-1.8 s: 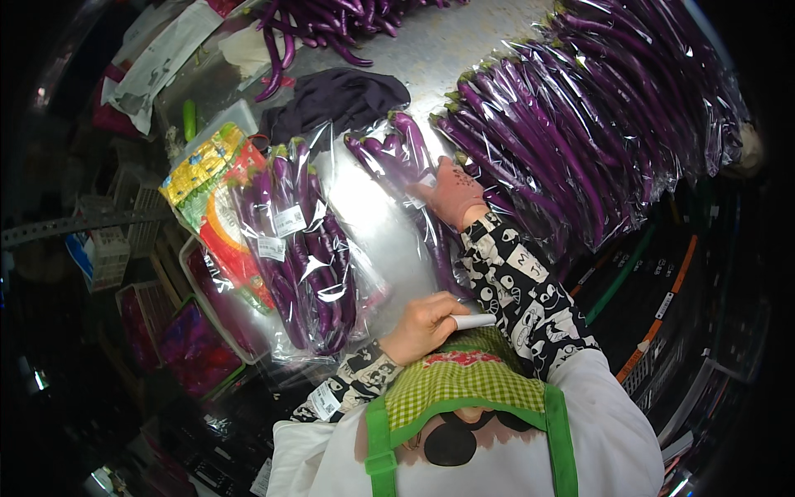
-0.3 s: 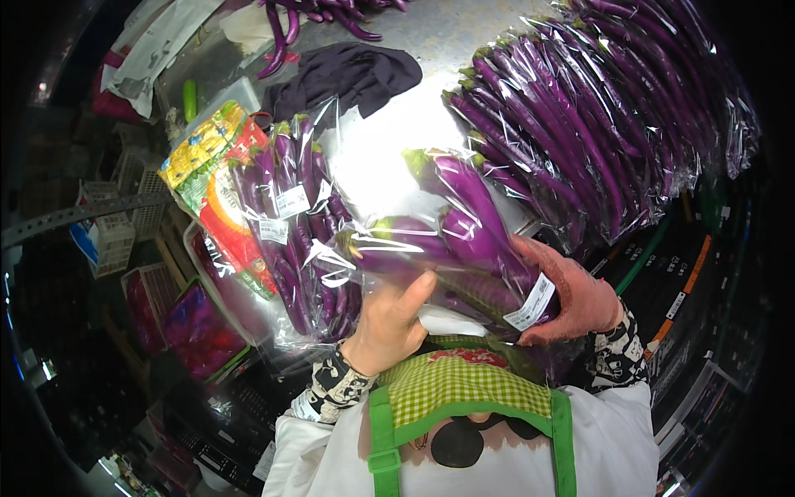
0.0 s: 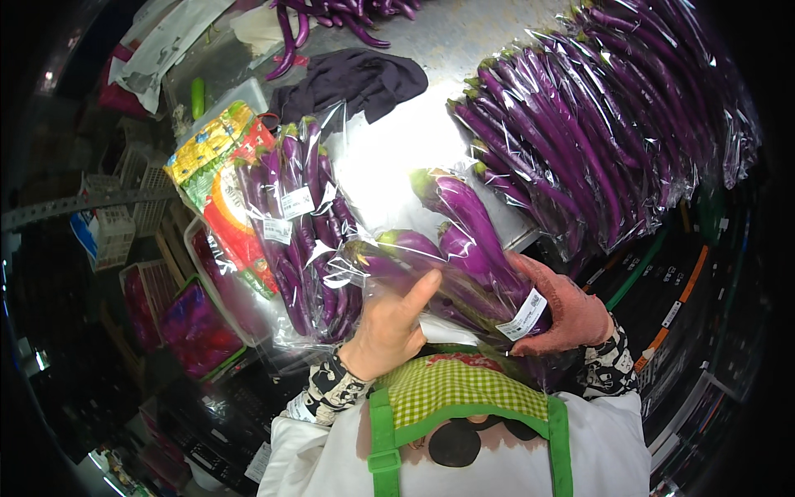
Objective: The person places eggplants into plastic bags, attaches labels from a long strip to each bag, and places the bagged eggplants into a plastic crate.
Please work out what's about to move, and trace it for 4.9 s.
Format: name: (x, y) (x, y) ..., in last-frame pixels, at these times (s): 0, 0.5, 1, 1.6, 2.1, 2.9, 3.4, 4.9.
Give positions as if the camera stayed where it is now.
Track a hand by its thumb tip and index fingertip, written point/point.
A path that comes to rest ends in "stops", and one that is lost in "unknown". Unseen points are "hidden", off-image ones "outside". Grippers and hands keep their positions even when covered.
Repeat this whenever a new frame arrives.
long white label strip: (445, 331) (442, 322) (440, 334) (459, 329) (492, 334) (467, 406) (410, 326) (451, 344)
clear bag of eggplants: (460, 267) (464, 267) (462, 214) (385, 222) stops
clear bag of eggplants: hidden hidden hidden (556, 134) (545, 134) (404, 142) (396, 212) (417, 195)
left hand: (418, 314)/(436, 268) (410, 308)/(430, 248) (419, 343)/(434, 335) (451, 323)/(458, 318) (472, 335)/(488, 330) (454, 394)/(464, 395) (392, 290)/(395, 296) (440, 338)/(439, 333)
right hand: (517, 355)/(510, 254) (510, 340)/(502, 248) (489, 264)/(496, 187) (518, 189)/(555, 157) (556, 162)/(572, 150) (459, 232)/(455, 174) (425, 280)/(417, 249) (422, 172)/(450, 177)

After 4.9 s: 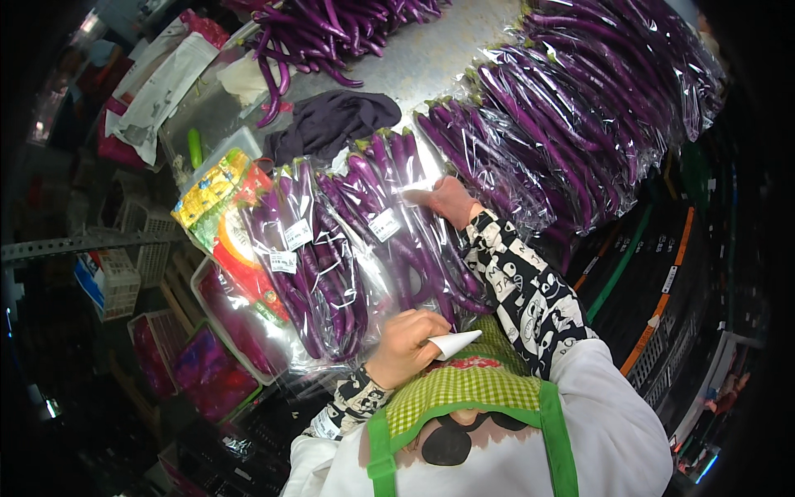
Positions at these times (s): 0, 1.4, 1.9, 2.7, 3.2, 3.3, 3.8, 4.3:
long white label strip: (455, 343) (410, 326) (467, 370) (413, 318) (447, 319) (451, 323) (443, 293) (448, 318)
clear bag of eggplants: (406, 217) (414, 262) (395, 228) (332, 237) stops
clear bag of eggplants: (466, 155) (466, 155) (465, 163) (463, 175) (464, 177) (452, 188) (426, 226) (426, 226)
left hand: (444, 340)/(442, 334) (382, 311)/(373, 310) (460, 367)/(448, 363) (414, 308)/(413, 303) (447, 311)/(448, 303) (448, 309)/(450, 300) (436, 270)/(436, 272) (441, 302)/(427, 309)
right hand: (408, 195)/(434, 197) (447, 271)/(413, 249) (424, 214)/(408, 201) (471, 195)/(498, 160) (475, 194)/(492, 170) (470, 227)/(484, 197) (457, 272)/(452, 251) (452, 223)/(454, 223)

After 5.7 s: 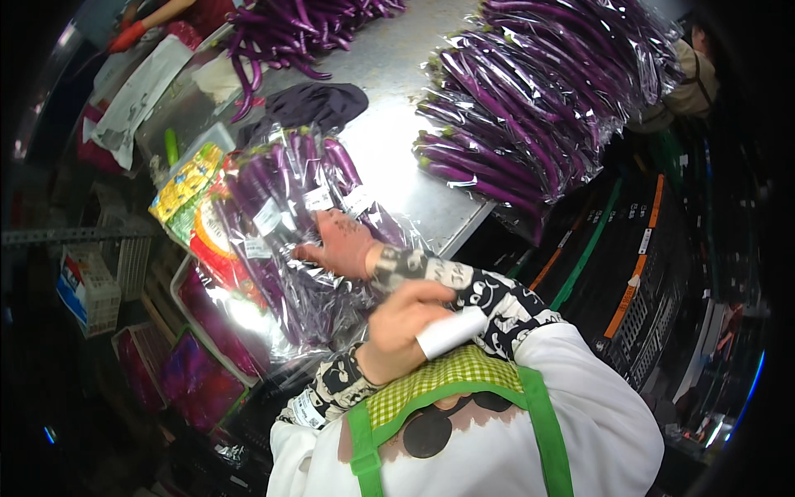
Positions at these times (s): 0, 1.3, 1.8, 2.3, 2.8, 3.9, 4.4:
long white label strip: (451, 333) (455, 265) (466, 271) (465, 289) (466, 282) (472, 284) (451, 265)
clear bag of eggplants: (482, 174) (482, 174) (482, 174) (433, 184) (418, 188) (418, 188) hidden
clear bag of eggplants: hidden hidden hidden hidden hidden (600, 7) (390, 182)
left hand: (457, 325)/(451, 310) (434, 237)/(437, 236) (450, 264)/(446, 266) (463, 286)/(453, 285) (470, 269)/(465, 259) (476, 272)/(466, 266) (444, 248)/(445, 244)
right hand: (299, 243)/(323, 217) (452, 236)/(447, 218) (467, 215)/(465, 211) (437, 183)/(462, 168) (477, 127)/(493, 99) (608, 44)/(625, 29) (395, 220)/(418, 196)

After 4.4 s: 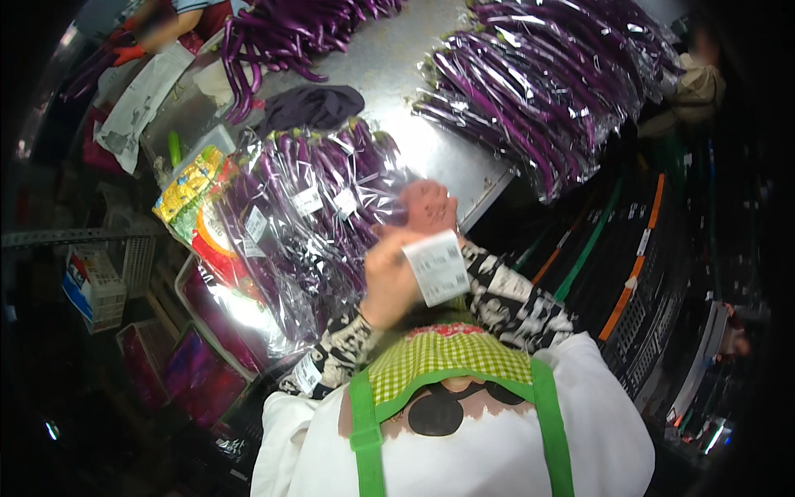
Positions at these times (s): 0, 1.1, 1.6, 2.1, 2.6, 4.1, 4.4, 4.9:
long white label strip: (436, 267) (430, 294) (443, 272) (454, 300) (408, 268) (431, 282) (444, 257) (437, 251)
clear bag of eggplants: (383, 184) (371, 203) (394, 197) (394, 197) hidden hidden hidden hidden
clear bag of eggplants: hidden hidden (564, 22) (470, 94) (382, 198) stops
clear bag of eggplants: hidden hidden hidden hidden hidden hidden outside (591, 10)
left hand: (430, 250)/(431, 246) (427, 287)/(422, 285) (435, 262)/(433, 252) (464, 298)/(452, 287) (406, 251)/(393, 230) (429, 263)/(423, 245) (438, 234)/(436, 226) (422, 226)/(419, 211)
right hand: (387, 222)/(410, 197) (373, 182)/(378, 143) (590, 48)/(599, 29) (524, 114)/(542, 109) (432, 232)/(424, 213) (571, 10)/outside (629, 19)/outside outside

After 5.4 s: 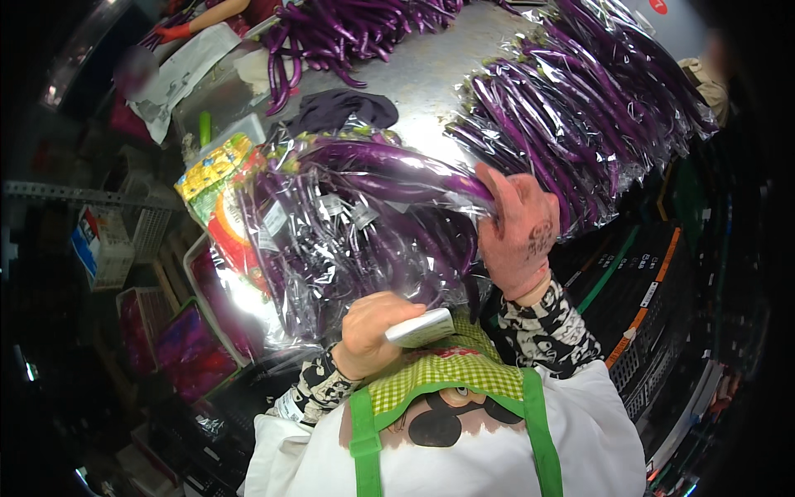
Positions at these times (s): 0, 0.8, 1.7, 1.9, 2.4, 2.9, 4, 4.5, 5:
long white label strip: (420, 328) (405, 296) (445, 331) (516, 253) (503, 222) (500, 231) (558, 245) (558, 245) hidden
clear bag of eggplants: (397, 236) (397, 236) (397, 236) (397, 236) (397, 236) (397, 236) (397, 236) (420, 209) (458, 194)
clear bag of eggplants: (397, 174) (380, 181) (380, 181) (380, 181) (380, 181) (380, 181) (378, 188) (382, 234) (331, 219)
clear bag of eggplants: hidden hidden hidden hidden (621, 65) (570, 104) (504, 152) stops
left hand: (425, 327)/(422, 309) (387, 261)/(392, 261) (459, 329)/(454, 319) (508, 221)/(518, 212) (448, 158)/(448, 162) (435, 177)/(433, 178) (366, 183)/(369, 183) (376, 212)/(375, 219) (306, 240)/(309, 237)
right hand: (497, 209)/(489, 166) (411, 270)/(408, 243) (398, 166)/(415, 128) (488, 141)/(499, 119) (618, 81)/(638, 37) (554, 118)/(560, 101) (381, 236)/(383, 194) (429, 247)/(434, 208) (475, 204)/(467, 202)

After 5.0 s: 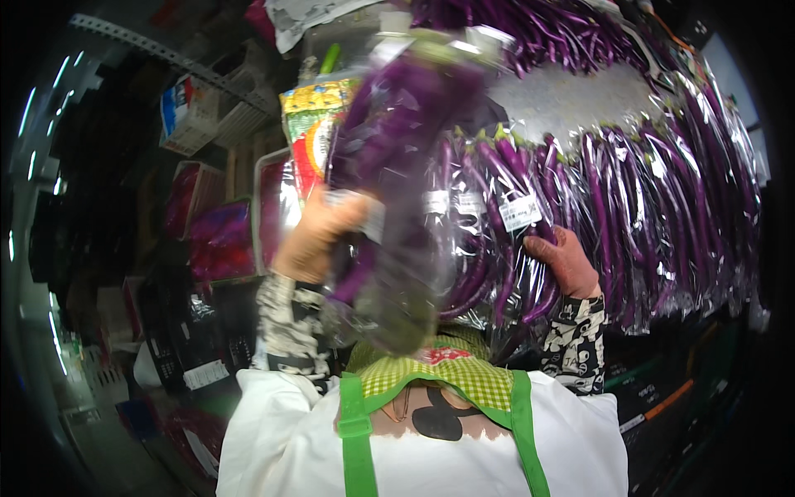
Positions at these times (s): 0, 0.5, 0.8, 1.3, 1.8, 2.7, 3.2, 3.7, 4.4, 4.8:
clear bag of eggplants: (519, 224) (487, 215) (478, 210) (481, 207) (459, 199) (250, 349) (273, 372) (256, 348) hidden hidden
clear bag of eggplants: (397, 186) (419, 186) (425, 194) (419, 184) (243, 239) (310, 373) (331, 371) (323, 386) hidden hidden
left hand: (368, 192)/(372, 191) (414, 169)/(409, 165) (431, 168)/(409, 164) (429, 168)/(412, 163) (252, 265)/(254, 237) (304, 387)/(310, 382) (324, 383)/(326, 380) (341, 371)/(344, 369) (327, 224)/(326, 216) (386, 167)/(358, 160)
right hand: (529, 241)/(524, 235) (501, 227)/(498, 221) (489, 218)/(497, 227) (492, 220)/(489, 217) (472, 255)/(475, 225) (271, 348)/(264, 337) (282, 358)/(276, 353) (269, 401)/(259, 392) (411, 216)/(430, 200) (418, 159)/(455, 157)

